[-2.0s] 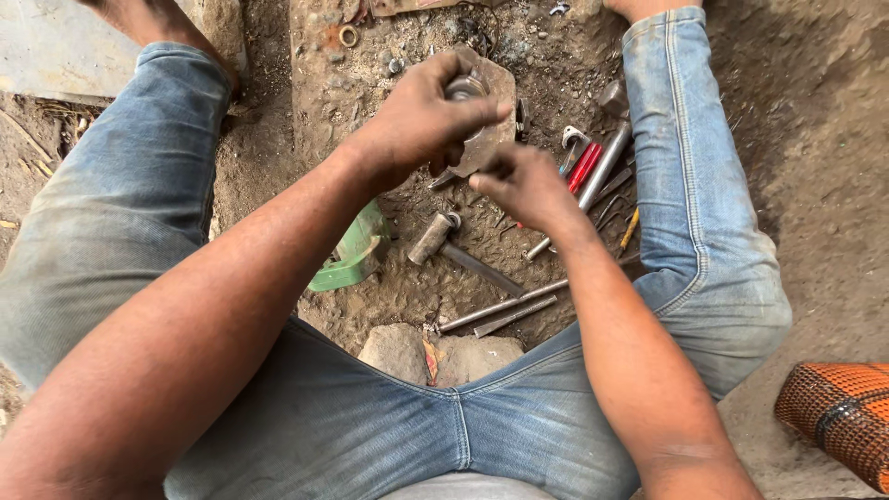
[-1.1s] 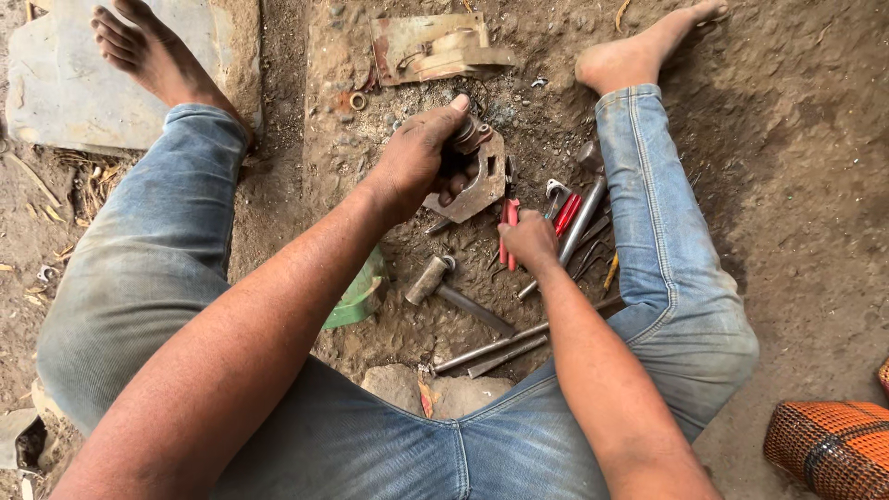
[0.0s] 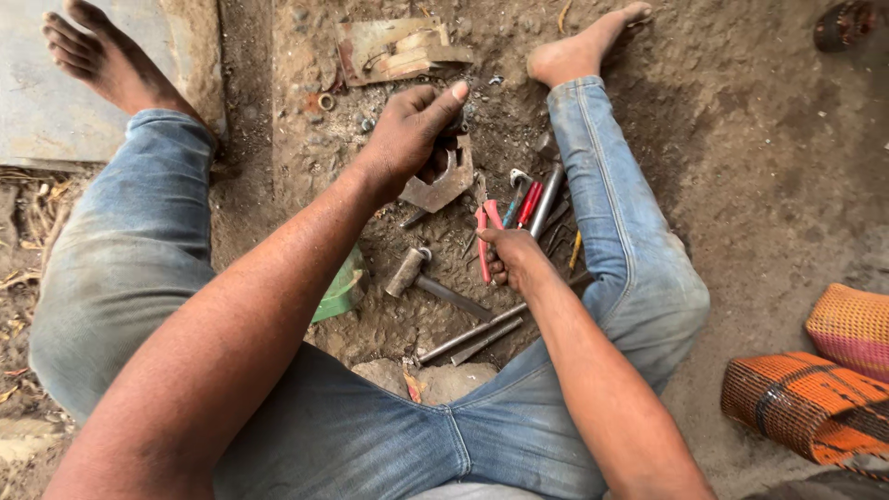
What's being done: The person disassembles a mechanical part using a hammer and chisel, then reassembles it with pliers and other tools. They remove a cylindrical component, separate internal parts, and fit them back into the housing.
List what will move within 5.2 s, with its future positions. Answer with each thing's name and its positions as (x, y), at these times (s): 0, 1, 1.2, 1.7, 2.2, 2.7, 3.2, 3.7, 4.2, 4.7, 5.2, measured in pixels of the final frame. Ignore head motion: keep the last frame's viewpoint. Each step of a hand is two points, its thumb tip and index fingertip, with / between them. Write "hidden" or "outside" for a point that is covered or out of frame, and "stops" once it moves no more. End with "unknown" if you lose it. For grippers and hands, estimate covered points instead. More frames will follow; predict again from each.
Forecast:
red-handled pliers: (488, 219) (477, 221) (481, 217) (468, 239) (441, 229) (457, 180) (482, 178) (563, 217) (454, 184) (502, 181) (473, 190)
cylindrical metal shaft assembly: (447, 131) (452, 138) (450, 135) (436, 139) (427, 149) (432, 134) (423, 137) (419, 135) (422, 138) (438, 115) (449, 129)
left hand: (464, 85)/(447, 124) (472, 84)/(454, 115) (467, 90)/(449, 119) (452, 95)/(436, 119) (431, 78)/(428, 118) (414, 77)/(427, 132) (412, 82)/(429, 130) (397, 81)/(427, 126) (398, 76)/(431, 116) (453, 137)/(462, 68) (441, 146)/(479, 48)
right hand: (478, 230)/(484, 246) (470, 240)/(461, 205) (477, 228)/(459, 206) (475, 265)/(450, 236) (438, 258)/(431, 229) (437, 228)/(433, 234) (455, 226)/(450, 237) (497, 252)/(493, 245) (428, 237)/(435, 255) (471, 207)/(462, 214) (449, 233)/(452, 214)

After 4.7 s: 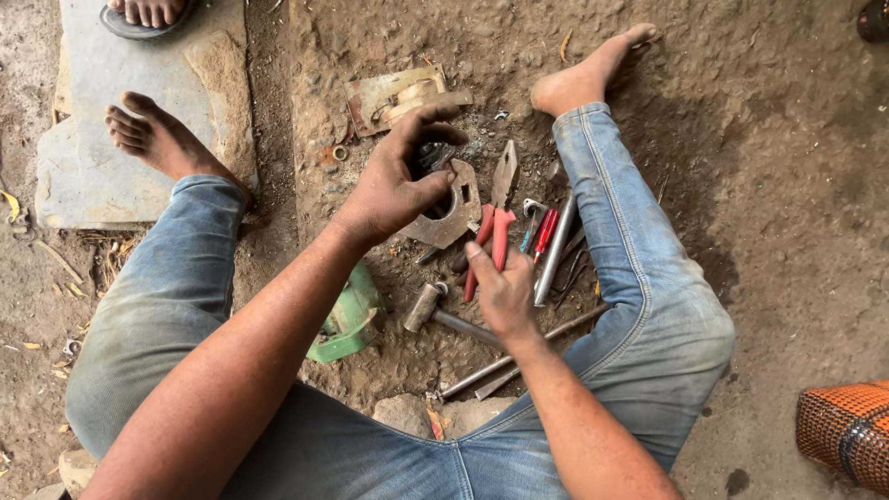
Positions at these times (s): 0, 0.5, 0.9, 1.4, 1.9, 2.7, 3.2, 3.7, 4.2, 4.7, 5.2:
red-handled pliers: (495, 219) (469, 228) (459, 237) (457, 244) (456, 240) (482, 219) (479, 225) (482, 229) (510, 220) (512, 222) (497, 243)
cylindrical metal shaft assembly: (428, 161) (438, 174) (424, 173) (427, 181) (424, 179) (447, 163) (449, 164) (460, 166) (517, 146) (519, 146) (487, 163)
left hand: (444, 180)/(447, 115) (435, 189)/(455, 97) (457, 185)/(432, 174) (462, 177)/(434, 184) (458, 174)/(436, 180) (470, 159)/(455, 148) (467, 169)/(456, 144) (461, 155)/(465, 159) (418, 119)/(449, 161) (396, 115)/(475, 156) (473, 181)/(485, 140)
right hand: (472, 244)/(466, 251) (454, 270)/(460, 250) (453, 285)/(445, 272) (448, 296)/(436, 292) (447, 291)/(437, 279) (464, 254)/(465, 259) (462, 264)/(460, 255) (462, 272)/(454, 252) (489, 267)/(478, 256) (504, 279)/(487, 275) (539, 287)/(523, 314)

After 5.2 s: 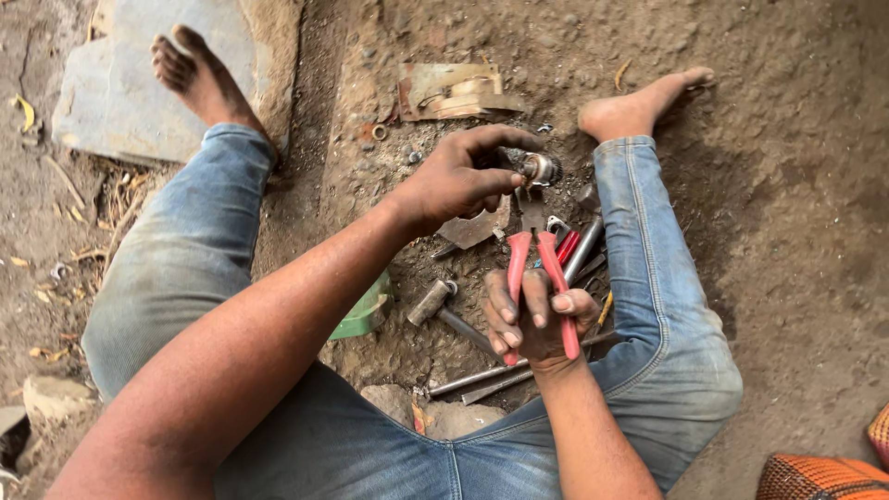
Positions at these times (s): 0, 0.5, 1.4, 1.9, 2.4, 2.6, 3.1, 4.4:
red-handled pliers: (533, 250) (529, 246) (515, 254) stops
cylindrical metal shaft assembly: (539, 169) (526, 168) (523, 144) (511, 159) (501, 160) (497, 161) (486, 162) (500, 209)
dark thick metal ring: hidden hidden (526, 175) (517, 179) (505, 182) (503, 181) (493, 184) hidden
left hand: (520, 184)/(538, 146) (517, 190)/(532, 148) (511, 155)/(530, 145) (509, 176)/(516, 177) (509, 176)/(507, 190) (507, 168)/(499, 186) (492, 138)/(495, 152) (501, 196)/(507, 186)
right hand: (566, 301)/(545, 324) (526, 307)/(503, 309) (478, 279)/(490, 259) (451, 294)/(453, 273) (450, 285)/(454, 274) (448, 285)/(450, 279) (552, 225)/(553, 214) (492, 227)/(506, 202)

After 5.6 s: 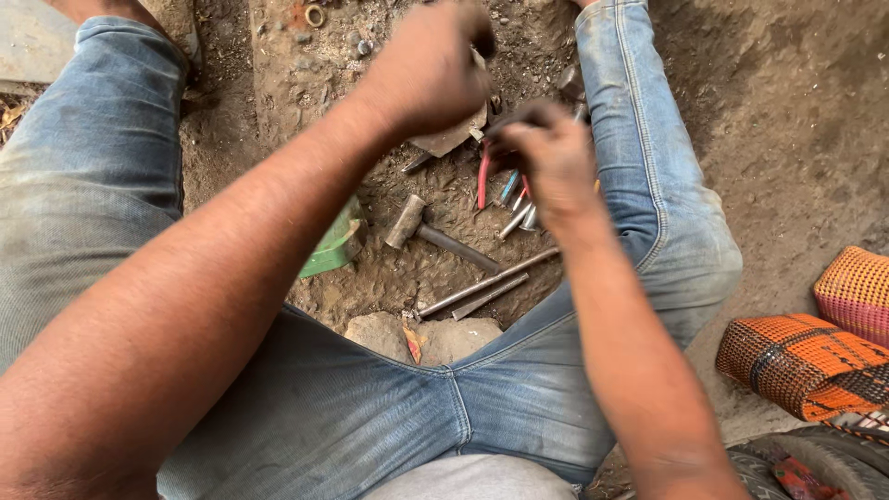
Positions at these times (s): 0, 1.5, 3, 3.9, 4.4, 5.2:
red-handled pliers: (489, 160) (489, 160) (489, 160) (489, 160) (496, 152) (545, 142)
left hand: (474, 61)/(488, 48) (533, 76)/(539, 77) (474, 57)/(467, 51) (456, 10)/outside (464, 23)/outside (462, 30)/(457, 15)
right hand: (507, 132)/(502, 133) (534, 105)/(545, 91) unknown

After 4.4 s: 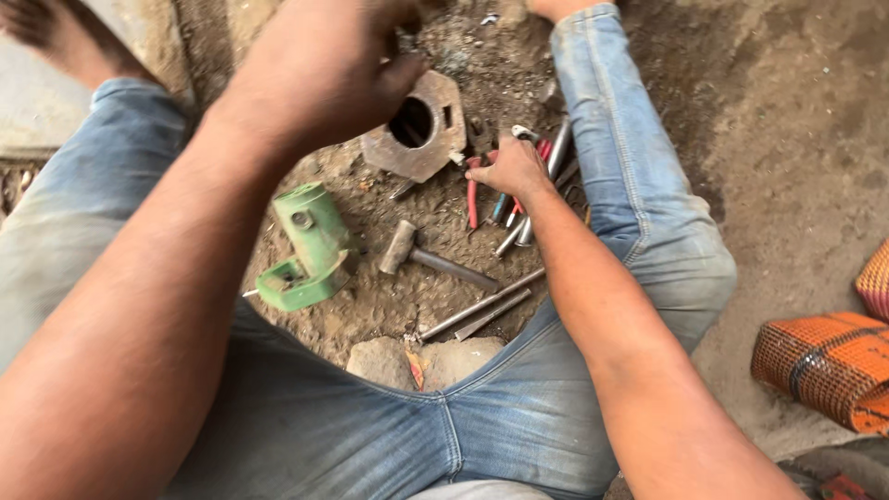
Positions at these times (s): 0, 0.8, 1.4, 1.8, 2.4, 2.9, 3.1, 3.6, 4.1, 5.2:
red-handled pliers: (483, 172) (522, 161) (468, 203) stops
cylindrical metal shaft assembly: hidden hidden hidden hidden (471, 126) (422, 22) (443, 33) (450, 46) (460, 75) (478, 82)
small flanged metal cover: (524, 133) (524, 133) (524, 133) (485, 142) (499, 140) (468, 79) (452, 46) (449, 17) (469, 100) (472, 101)
left hand: (412, 61)/(415, 29) (417, 65)/(411, 51) (431, 96)/(427, 73) (415, 92)/(416, 81) (486, 121)/(487, 109) outside (417, 11)/(450, 7) (419, 1)/(448, 54) (438, 14)/(458, 101) (449, 25)/(470, 119)
right hand: (469, 176)/(498, 148) (518, 162)/(523, 156) (489, 168)/(498, 119) (479, 150)/(489, 107) (479, 169)/(486, 110) (541, 94)/(538, 100) (612, 56)/(609, 50) (488, 95)/(486, 85) (481, 131)/(508, 46) (498, 102)/(489, 77)

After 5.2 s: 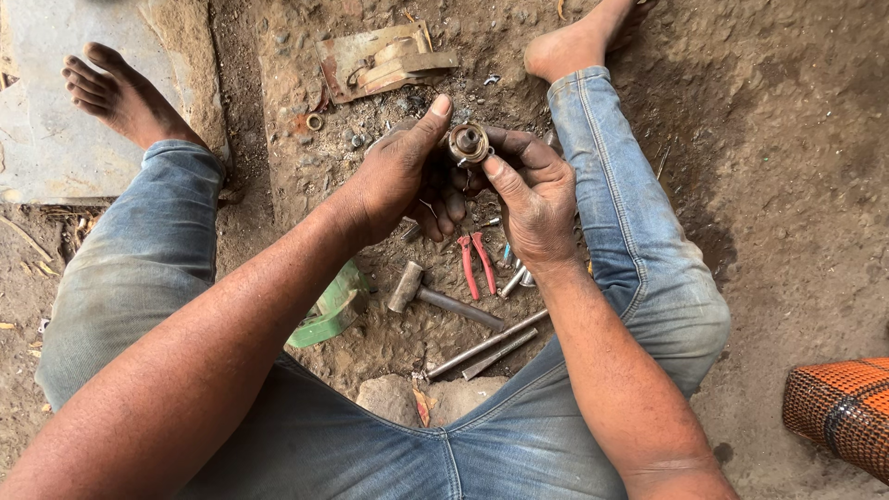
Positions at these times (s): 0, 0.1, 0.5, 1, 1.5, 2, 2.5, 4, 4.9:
cylindrical metal shaft assembly: (468, 142) (468, 140) (477, 138) (482, 141) (474, 139) (474, 149) (446, 140) (474, 163) (472, 172)
small flanged metal cover: (465, 157) (465, 155) (484, 152) (498, 139) hidden hidden hidden hidden hidden
left hand: (439, 97)/(463, 173) (439, 98)/(462, 173) (449, 111)/(467, 177) (466, 168)/(472, 148) (465, 163)/(472, 125) (475, 164)/(474, 134) (450, 154)/(447, 133) (450, 67)/(445, 76) (452, 122)/(468, 89)
right hand: (488, 158)/(480, 136) (490, 158)/(481, 137) (502, 154)/(491, 138) (515, 147)/(507, 136) (503, 152)/(500, 139) (504, 154)/(500, 141) (492, 153)/(489, 146) (454, 163)/(466, 130) (458, 175)/(463, 154)

